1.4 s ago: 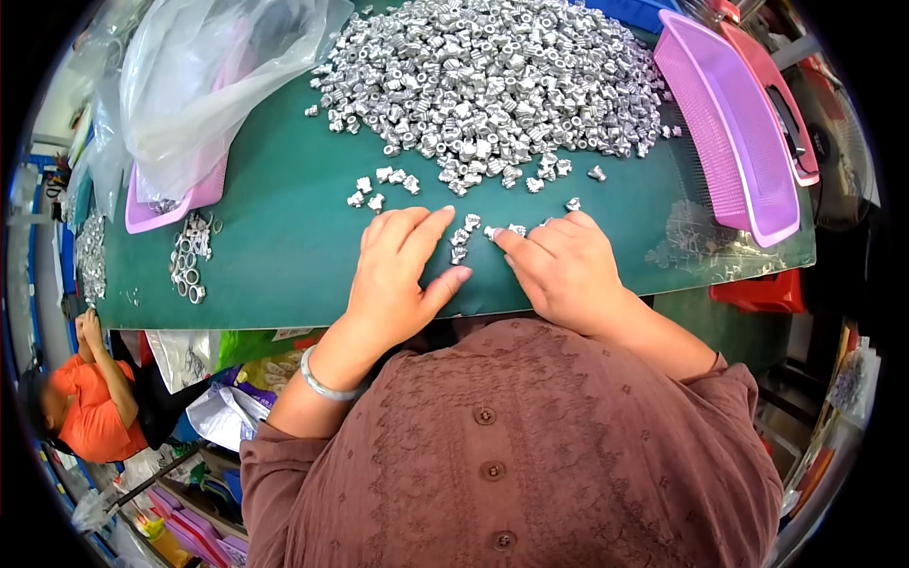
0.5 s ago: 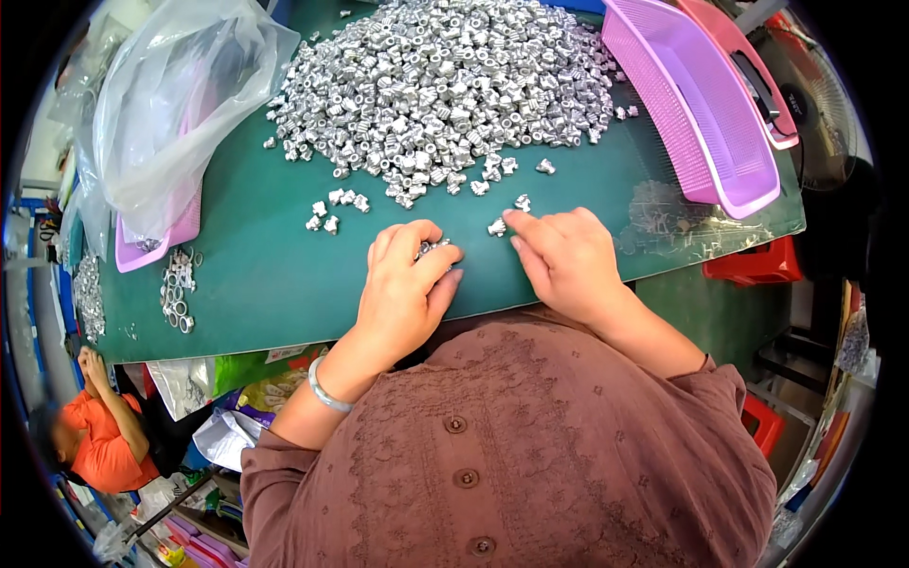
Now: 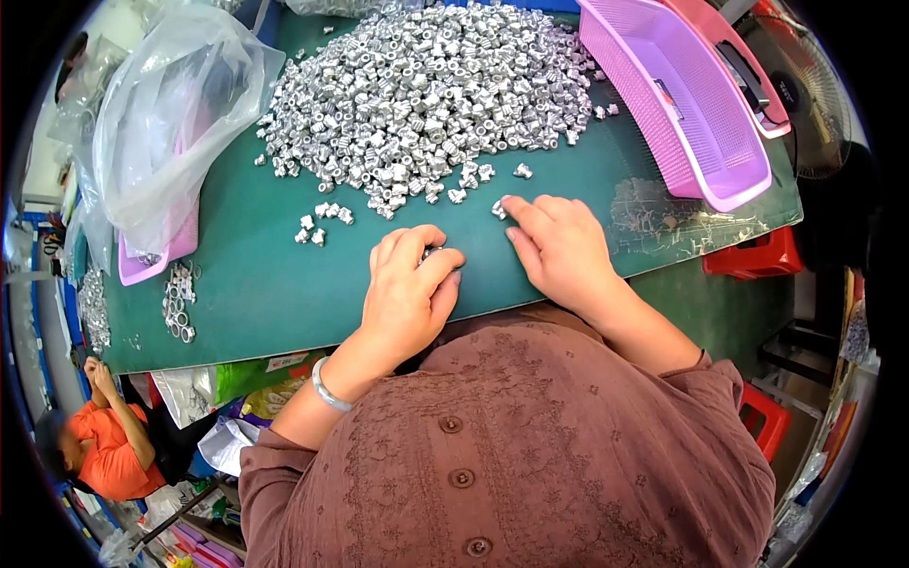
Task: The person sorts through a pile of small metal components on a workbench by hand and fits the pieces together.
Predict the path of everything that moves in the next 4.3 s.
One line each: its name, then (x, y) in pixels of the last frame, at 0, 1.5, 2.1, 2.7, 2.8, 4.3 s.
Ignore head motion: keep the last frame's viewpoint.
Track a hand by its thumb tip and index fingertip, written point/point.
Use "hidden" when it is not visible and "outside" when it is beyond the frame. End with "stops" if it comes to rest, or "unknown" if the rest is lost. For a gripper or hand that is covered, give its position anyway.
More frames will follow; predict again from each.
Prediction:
left hand: (451, 278)/(457, 246) (446, 229)/(440, 201) (470, 245)/(464, 221) (468, 218)/(458, 183) (469, 219)/(459, 184) (442, 281)/(435, 238)
right hand: (513, 234)/(505, 211) (482, 192)/(482, 180) (493, 196)/(487, 187) (509, 189)/(491, 176) (511, 191)/(493, 178) (514, 214)/(503, 201)

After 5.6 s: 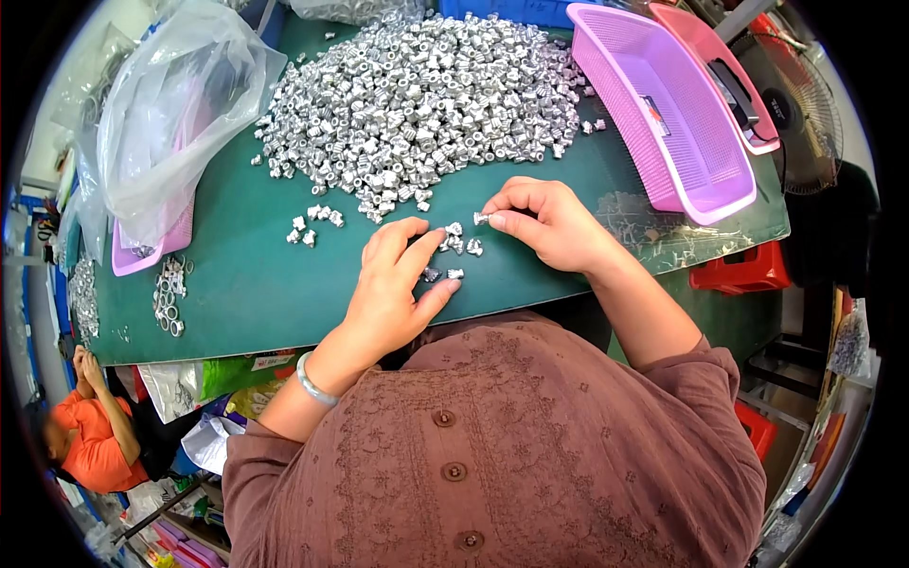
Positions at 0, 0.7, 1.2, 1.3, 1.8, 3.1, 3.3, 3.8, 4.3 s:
small silver metal fitting: (480, 217) (417, 215) (400, 215) (398, 216) (393, 220) (170, 288) (137, 331) (119, 359) (120, 368)
left hand: (445, 281)/(441, 234) (407, 224)/(414, 204) (387, 223)/(398, 197) (385, 224)/(399, 198) (378, 229)/(393, 199) (169, 293)/(163, 271) (136, 334)/(128, 325) (117, 355)/(114, 358) (116, 365)/(115, 370)
right hand: (491, 220)/(486, 219) (423, 230)/(426, 220) (406, 230)/(414, 219) (404, 231)/(412, 219) (403, 236)/(408, 225) (463, 209)/(445, 194) (510, 179)/(499, 168) (586, 192)/(580, 182) (599, 191)/(592, 181)

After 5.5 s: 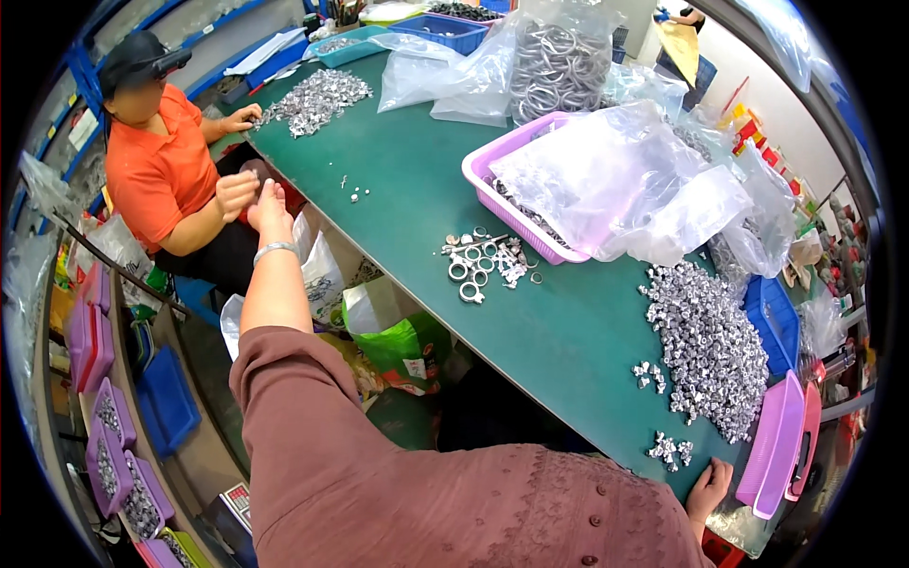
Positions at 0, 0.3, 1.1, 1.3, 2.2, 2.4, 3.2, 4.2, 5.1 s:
left hand: (270, 174)/(259, 177) (326, 175)/(317, 172) (546, 298)/(546, 284) (544, 295)/(542, 282) (538, 290)/(536, 275) (541, 290)/(541, 278) (531, 290)/(535, 279) (327, 258)/(326, 250) (230, 254)/(249, 218)
right hand: (711, 469)/(713, 461) (710, 467)/(711, 460) (705, 461)/(707, 455) (703, 461)/(706, 455) (698, 462)/(704, 455) (699, 461)/(703, 453) (691, 461)/(708, 447) (699, 460)/(720, 447) unknown

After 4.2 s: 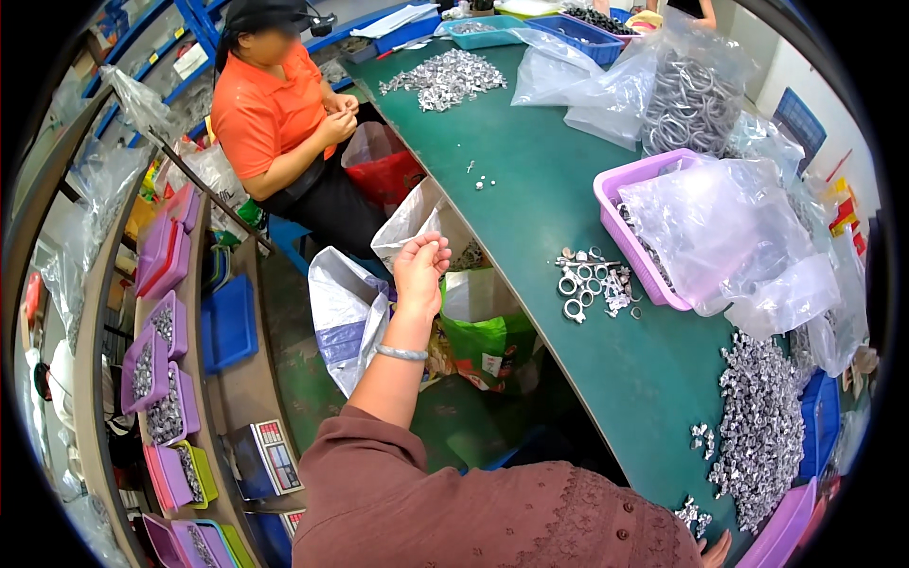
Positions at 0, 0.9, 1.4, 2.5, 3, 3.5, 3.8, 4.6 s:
small silver metal fitting: hidden hidden (354, 193) (741, 493) (740, 511) (737, 504) stops
left hand: (419, 249)/(420, 241) (322, 225)/(347, 195) (321, 218)/(331, 198) (734, 501)/(768, 457) (740, 505)/(733, 508) (729, 506)/(736, 500) stops

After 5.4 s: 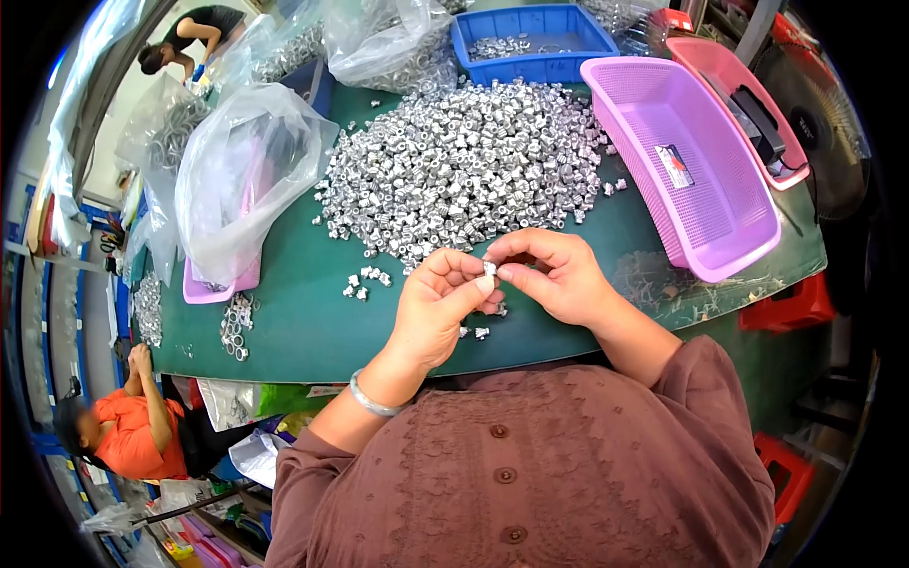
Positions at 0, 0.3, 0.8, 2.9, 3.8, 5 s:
right hand: (503, 270)/(492, 255) (501, 266)/(494, 259) (500, 265)/(495, 269) (503, 271)/(501, 273) (507, 269)/(504, 270) (498, 280)/(495, 278)

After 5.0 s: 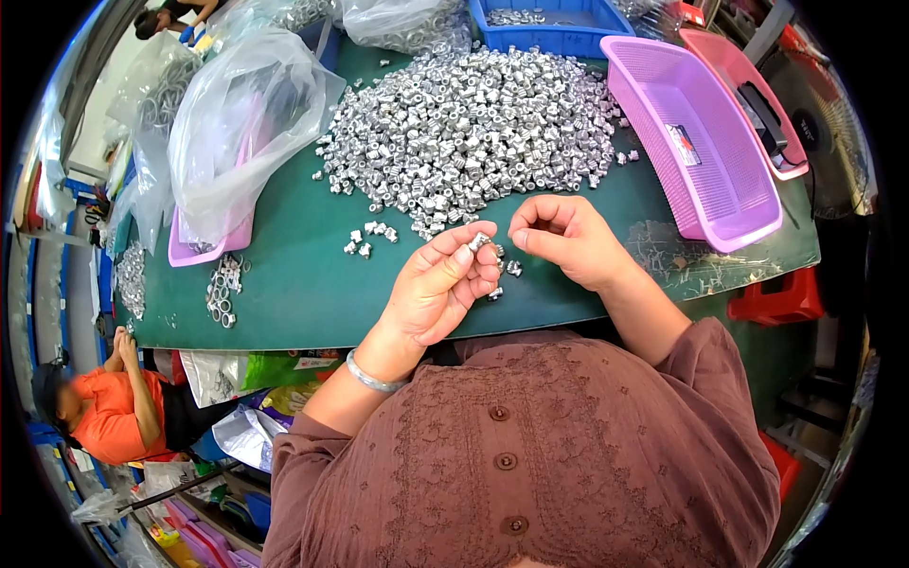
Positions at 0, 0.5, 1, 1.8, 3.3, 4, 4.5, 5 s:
small silver metal fitting: hidden (477, 241) (477, 239) hidden (470, 247) (311, 270) hidden hidden
right hand: (516, 237)/(512, 235) (514, 239)/(511, 237) (514, 238)/(510, 236) (513, 283)/(498, 254) (509, 245)/(507, 232) (515, 225)/(514, 221) (517, 245)/(516, 241) (524, 249)/(512, 236)

